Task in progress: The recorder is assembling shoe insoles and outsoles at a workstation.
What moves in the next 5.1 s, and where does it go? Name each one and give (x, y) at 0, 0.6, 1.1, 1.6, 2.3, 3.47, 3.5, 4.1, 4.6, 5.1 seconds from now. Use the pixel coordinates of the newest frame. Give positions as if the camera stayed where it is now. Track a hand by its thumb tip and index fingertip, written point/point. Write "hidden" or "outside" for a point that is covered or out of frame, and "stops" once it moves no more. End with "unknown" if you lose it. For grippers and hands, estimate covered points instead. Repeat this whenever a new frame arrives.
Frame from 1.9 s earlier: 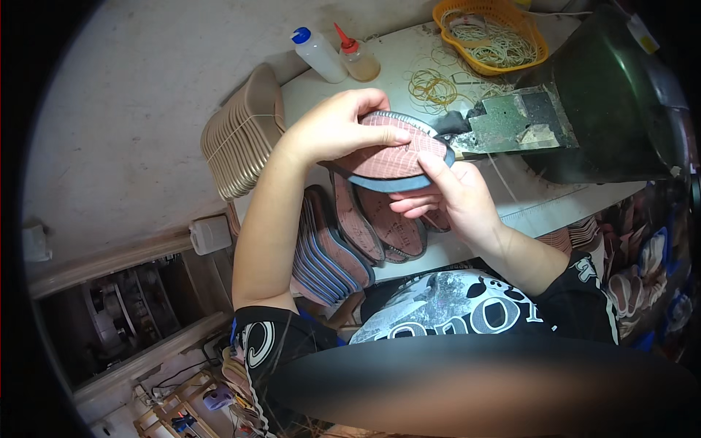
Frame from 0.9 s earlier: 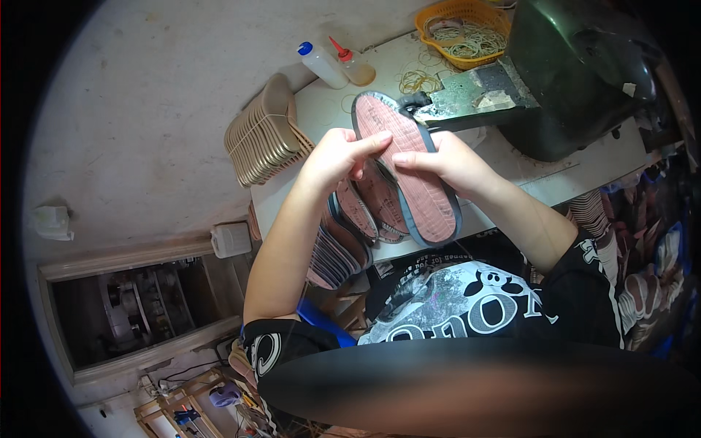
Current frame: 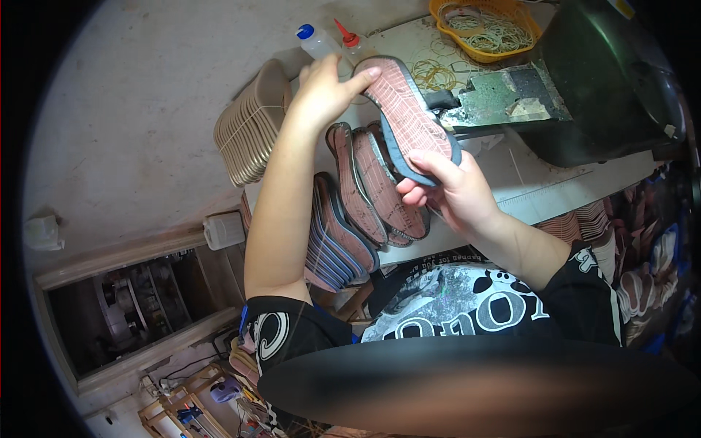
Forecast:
pink insole with dark gray edging: (407, 118) (400, 119) (388, 122) (364, 161) (448, 175) (403, 237) (406, 239) (430, 247) (420, 249) (420, 241)
left hand: (374, 77)/(343, 80) (409, 120)/(393, 101) (401, 123)/(390, 116) (405, 133)/(386, 145) (415, 117)/(394, 162) (416, 236)/(420, 220) (422, 239)/(425, 222) (439, 242)/(440, 228) (424, 246)/(426, 221) (433, 236)/(432, 226)
right hand: (420, 152)/(406, 167) (420, 144)/(396, 149) (426, 137)/(396, 144) (427, 128)/(400, 146) (478, 215)/(464, 212) (446, 242)/(447, 231) (452, 244)/(452, 235) (463, 246)/(467, 237) (459, 260)/(464, 246) (466, 249)/(480, 244)

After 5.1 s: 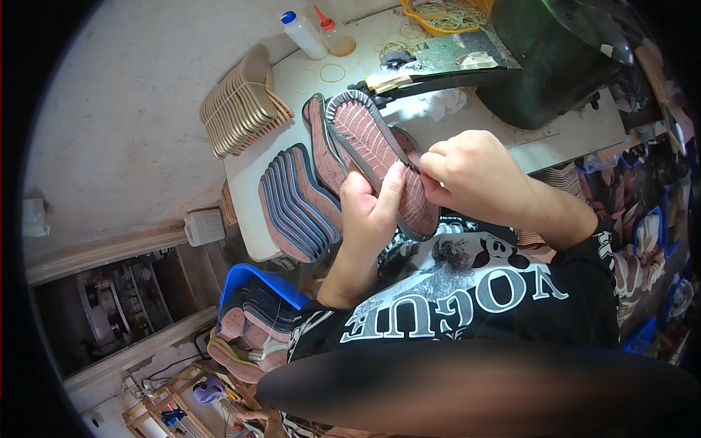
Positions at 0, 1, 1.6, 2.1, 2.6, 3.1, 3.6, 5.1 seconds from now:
pink insole with dark gray edging: (382, 164) (392, 97) (319, 142) (287, 176) (276, 192) (312, 172) (300, 123) (300, 123)
pink insole with dark gray edging: (277, 219) (277, 219) (277, 219) (277, 219) (277, 219) (278, 218) (268, 202) (373, 148)
left hand: (397, 167)/(396, 163) (373, 67)/(356, 77) (278, 162)/(287, 156) (299, 173)/(298, 146) (299, 194)/(315, 156) (286, 204)/(269, 215) (277, 207)/(257, 200) (396, 157)/(379, 136)
right hand: (431, 184)/(445, 177) (429, 141)/(422, 151) (381, 177)/(379, 180) (371, 221)/(369, 217) (378, 230)/(372, 227) (368, 194)/(371, 197) (366, 222)/(365, 209) (404, 190)/(415, 195)

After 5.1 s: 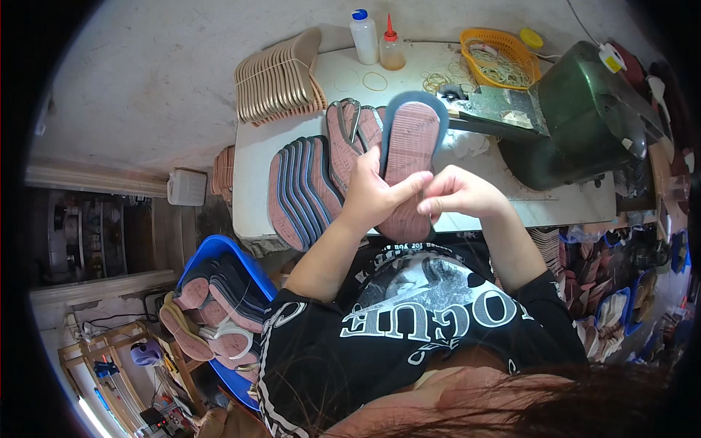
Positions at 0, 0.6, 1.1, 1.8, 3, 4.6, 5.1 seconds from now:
pink insole with dark gray edging: (411, 164) (417, 117) (427, 118) (417, 106) (398, 148) (434, 108) (426, 108)
left hand: (429, 179)/(416, 155) (417, 77)/(413, 81) (425, 79)/(417, 86) (412, 104)/(421, 84) (427, 115)/(396, 130) (417, 76)/(386, 89) (428, 104)/(417, 89)
right hand: (424, 211)/(429, 219) (436, 165)/(421, 163) (436, 169)/(418, 174) (434, 120)/(411, 129) (441, 114)/(427, 125) (447, 143)/(431, 143) (441, 113)/(423, 115)

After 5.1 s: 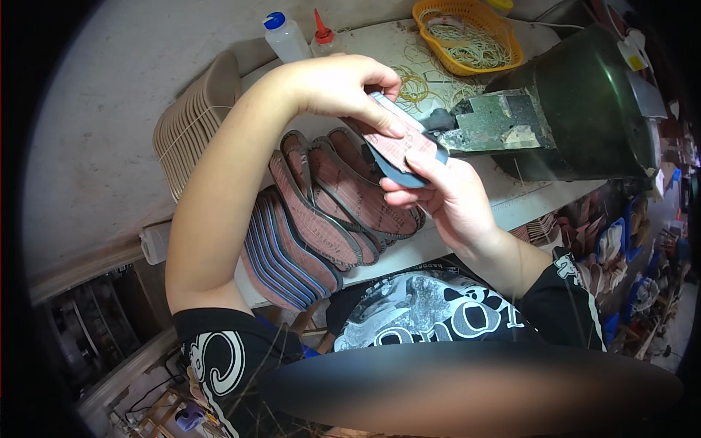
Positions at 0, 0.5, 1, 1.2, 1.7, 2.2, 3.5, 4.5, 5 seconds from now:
pink insole with dark gray edging: (396, 145) (348, 185) (408, 232) (442, 215) (402, 167) (321, 224) (324, 240) stops
pink insole with dark gray edging: (266, 274) (266, 274) (266, 274) (266, 274) (266, 274) (261, 265) (398, 257) (383, 189) (407, 156)
left hand: (398, 137)/(377, 112) (397, 149)/(373, 153) (415, 153)/(394, 184) (415, 141)/(386, 182) (373, 91)/(347, 126) (258, 255)/(243, 261) (391, 239)/(383, 220) (353, 112)/(340, 109) (373, 79)/(355, 92)
right hand: (420, 154)/(394, 153) (430, 142)/(402, 155) (434, 185)/(417, 192) (450, 243)/(433, 239) (415, 193)/(394, 202) (353, 262)/(338, 223) (408, 270)/(416, 275) (419, 242)/(400, 231) (429, 218)/(407, 214)

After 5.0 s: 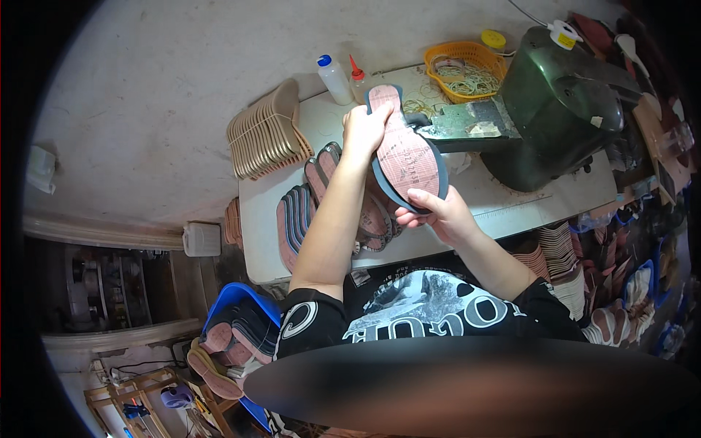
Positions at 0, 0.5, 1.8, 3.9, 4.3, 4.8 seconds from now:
pink insole with dark gray edging: (403, 151) (389, 147) (360, 166) (391, 143) (377, 146) (364, 187)
left hand: (388, 106)/(378, 117) (389, 143)/(398, 119) (386, 145)/(363, 157) (391, 138)/(381, 121) (389, 143)/(375, 143) (390, 144)/(380, 161)
right hand: (415, 192)/(402, 194) (398, 163)/(386, 170) (410, 138)/(396, 148) (406, 141)/(388, 157) (411, 135)/(392, 155) (402, 141)/(392, 157)

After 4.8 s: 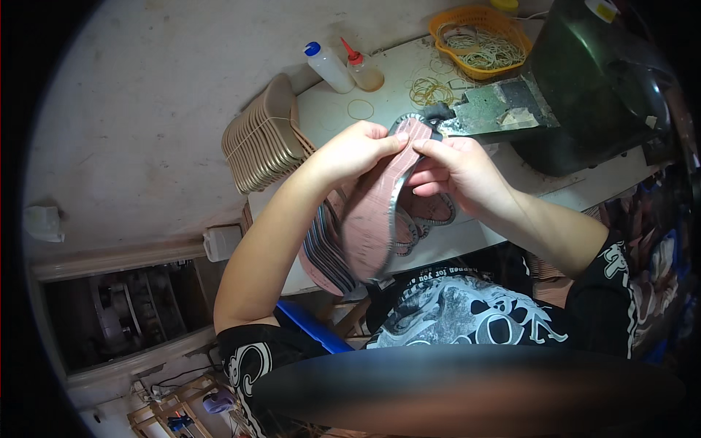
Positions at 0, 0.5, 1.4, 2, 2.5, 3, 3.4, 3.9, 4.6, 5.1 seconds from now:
pink insole with dark gray edging: (381, 197) (442, 177) (370, 230) (368, 277) (399, 297) (356, 214) stops
pink insole with dark gray edging: (320, 276) (320, 276) (320, 276) (320, 276) (320, 276) (320, 276) (305, 266) (313, 270) (394, 265) (393, 243)
left hand: (406, 140)/(397, 160) (416, 120)/(389, 159) (337, 207)/(358, 192) (347, 231)/(379, 241) (393, 262)/(429, 241) (296, 223)/(287, 230) (308, 240)/(279, 240) (298, 247)/(292, 242) (390, 220)/(392, 197) (407, 216)/(394, 204)
right hand: (421, 140)/(411, 158) (471, 206)/(462, 209) (405, 302)/(415, 285) (406, 337)/(401, 310) (404, 289)/(395, 249) (430, 267)/(419, 216) (429, 251)/(415, 232) (445, 242)/(432, 237) (425, 265)/(416, 254) (423, 239)/(426, 246)

